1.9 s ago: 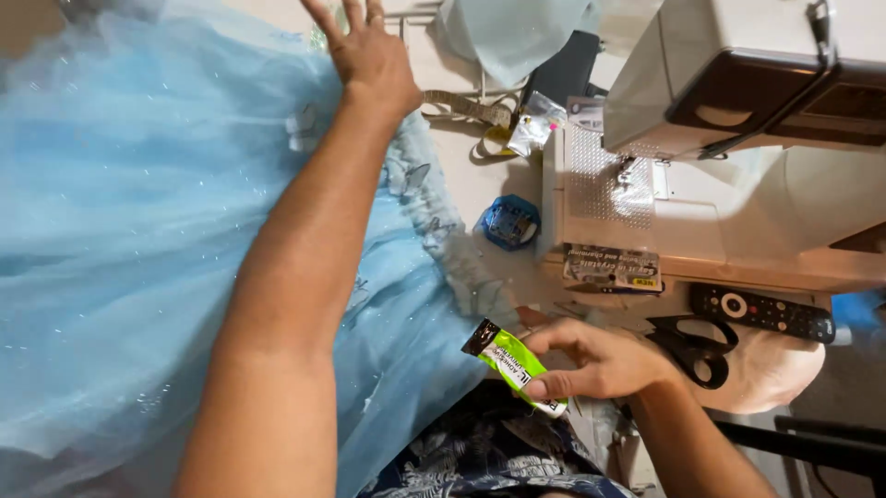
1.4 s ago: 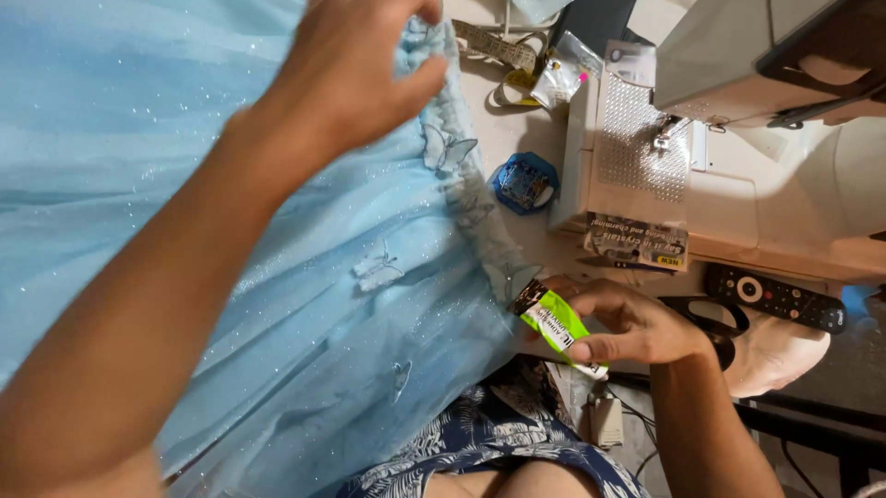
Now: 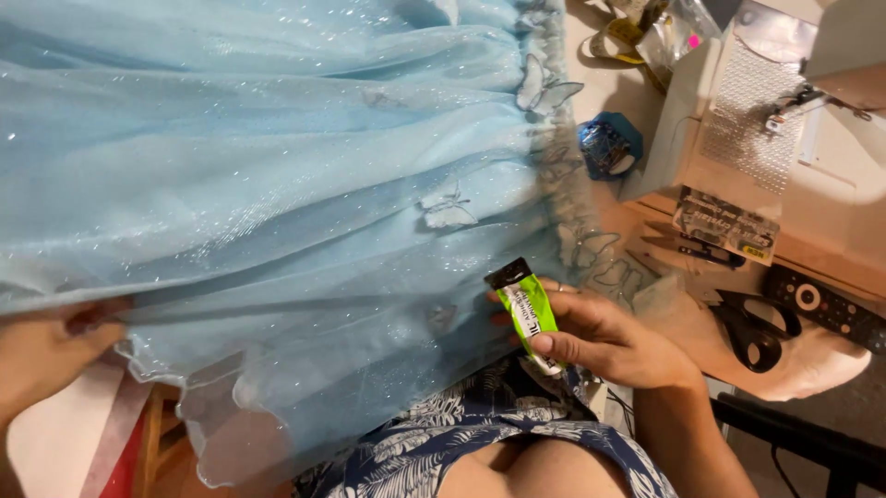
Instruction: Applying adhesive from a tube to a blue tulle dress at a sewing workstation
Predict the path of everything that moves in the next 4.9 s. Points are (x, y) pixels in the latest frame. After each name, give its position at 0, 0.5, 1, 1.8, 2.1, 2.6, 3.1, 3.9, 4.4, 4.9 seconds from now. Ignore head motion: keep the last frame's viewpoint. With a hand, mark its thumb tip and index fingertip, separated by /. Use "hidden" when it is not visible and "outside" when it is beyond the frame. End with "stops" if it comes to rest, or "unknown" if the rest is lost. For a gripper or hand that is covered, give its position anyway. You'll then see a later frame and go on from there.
green adhesive tube: (527, 314) (566, 287) outside outside outside outside outside outside outside outside
blue tulle dress with butterflies: (284, 194) (349, 160) (503, 81) stops
right hand: (536, 345)/(497, 304) (575, 329)/(556, 323) outside/(876, 328) outside outside outside outside outside/(876, 197) outside/(868, 197) outside/(873, 197)

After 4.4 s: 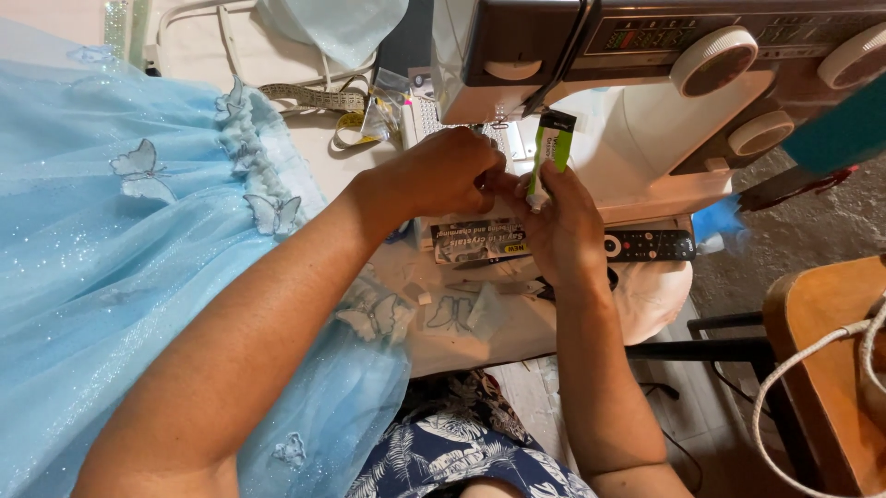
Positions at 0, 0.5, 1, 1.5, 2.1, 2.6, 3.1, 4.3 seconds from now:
green adhesive tube: (550, 156) (548, 156) (569, 164) (541, 248) (283, 482) outside outside (321, 454)
left hand: (491, 201)/(485, 189) (484, 200)/(486, 189) (205, 266)/(203, 270) outside outside outside outside (239, 480)/(233, 497)
right hand: (551, 163)/(532, 179) (548, 163)/(528, 180) (576, 174)/(563, 162) (551, 260)/(522, 254) outside/(256, 490) outside outside outside/(327, 494)

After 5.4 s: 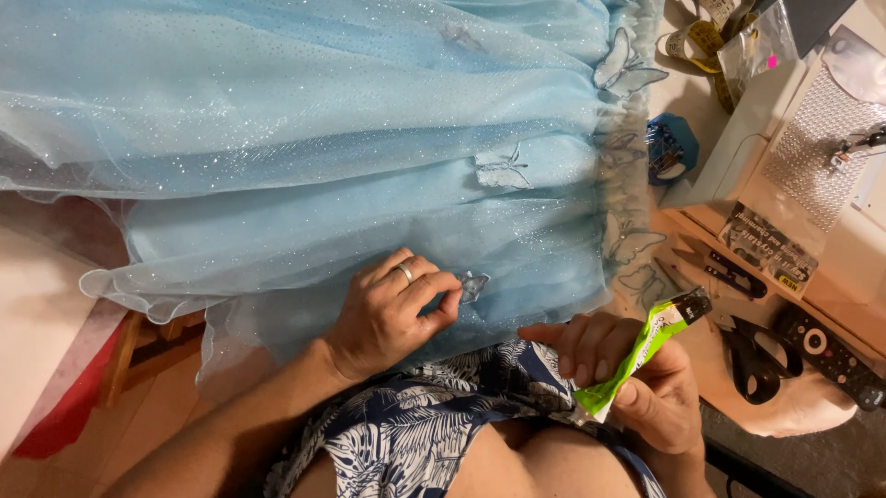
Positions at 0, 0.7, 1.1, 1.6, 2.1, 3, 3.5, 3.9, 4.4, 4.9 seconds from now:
green adhesive tube: (640, 351) (644, 353) (648, 354) (648, 355) (665, 356) outside outside outside outside outside
left hand: (457, 279)/(450, 288) (446, 272)/(444, 289) (452, 275)/(448, 289) (470, 313)/(461, 288) (420, 279)/(376, 303) (804, 249)/(721, 244) (875, 217)/(854, 221) (825, 222)/(805, 221) (831, 225)/(812, 222) (836, 222)/(817, 218)
right hand: (619, 387)/(598, 384) (627, 387)/(602, 383) (627, 391)/(606, 386) (631, 393)/(610, 388) (648, 391)/(624, 384) outside outside outside outside outside

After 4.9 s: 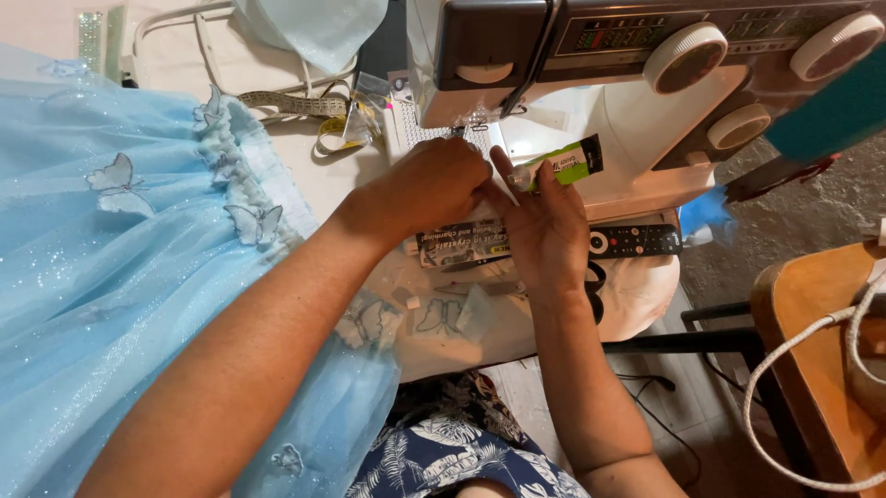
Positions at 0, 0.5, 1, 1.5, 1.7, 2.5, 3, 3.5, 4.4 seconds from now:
green adhesive tube: (561, 165) (561, 164) (549, 162) (543, 160) (558, 172) (512, 221) (508, 244) (508, 223) (372, 385)
left hand: (477, 191)/(472, 193) (482, 198)/(477, 197) (487, 208)/(481, 194) (480, 205)/(475, 199) (477, 203)/(475, 199) (477, 203)/(474, 202) (481, 206)/(472, 196) (442, 197)/(437, 184) outside
right hand: (551, 165)/(529, 167) (548, 166)/(526, 164) (535, 166)/(519, 162) (524, 168)/(506, 155) (544, 177)/(516, 167) (505, 244)/(499, 232) (509, 269)/(517, 248) (527, 252)/(523, 240) (344, 435)/(338, 405)

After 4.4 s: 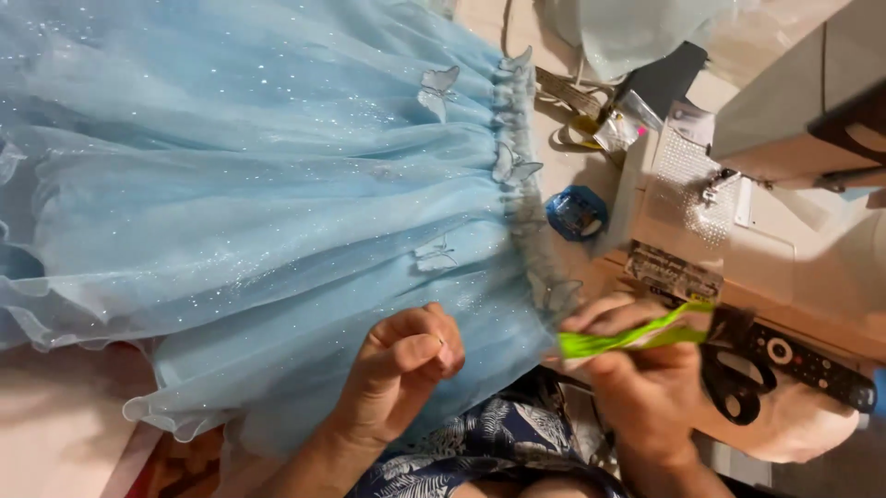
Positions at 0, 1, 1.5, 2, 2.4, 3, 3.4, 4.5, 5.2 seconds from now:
green adhesive tube: (648, 332) (546, 369) (546, 374) (546, 378) (537, 385) (615, 311) (464, 269) (482, 273) (482, 275)
left hand: (438, 346)/(434, 363) (452, 354)/(455, 359) (454, 353)/(455, 359) (453, 356)/(454, 361) (447, 356)/(445, 361) (162, 314)/(166, 325) (390, 270)/(394, 264) (436, 243)/(437, 245) (430, 243)/(430, 251)
right hand: (597, 357)/(597, 333) (509, 375)/(511, 358) (515, 376)/(512, 363) (509, 380)/(513, 366) (513, 393)/(506, 375) (576, 335)/(567, 317) (450, 289)/(427, 265) (473, 287)/(456, 256) (473, 289)/(455, 265)

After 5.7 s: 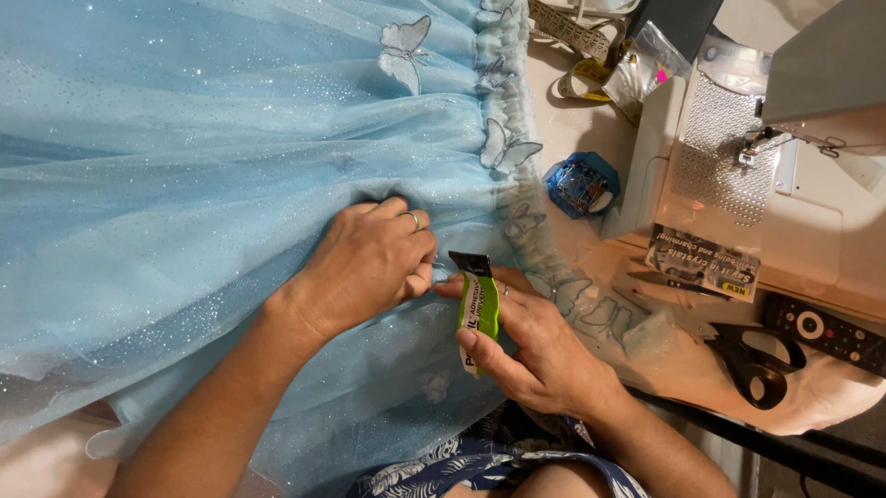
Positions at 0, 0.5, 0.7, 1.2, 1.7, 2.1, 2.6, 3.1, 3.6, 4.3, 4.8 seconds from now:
green adhesive tube: (476, 308) (477, 313) (489, 314) (489, 322) (524, 332) (667, 339) (803, 372) outside (883, 269) outside (879, 262)
left hand: (416, 252)/(414, 263) (413, 255)/(413, 258) (400, 263)/(410, 247) (377, 311)/(404, 300) (392, 309)/(414, 299) (358, 292)/(372, 296) (501, 411)/(409, 423) (679, 422)/(668, 419) (780, 220)/(785, 219) (759, 226)/(743, 224) (764, 221)/(741, 222)
right hand: (465, 333)/(444, 299) (467, 335)/(442, 301) (478, 340)/(451, 299) (478, 349)/(450, 311) (507, 360)/(475, 322) (653, 372)/(605, 328) (798, 404)/(749, 357) outside (854, 280)/(832, 241) (869, 269)/(834, 261) (865, 274)/(823, 244)

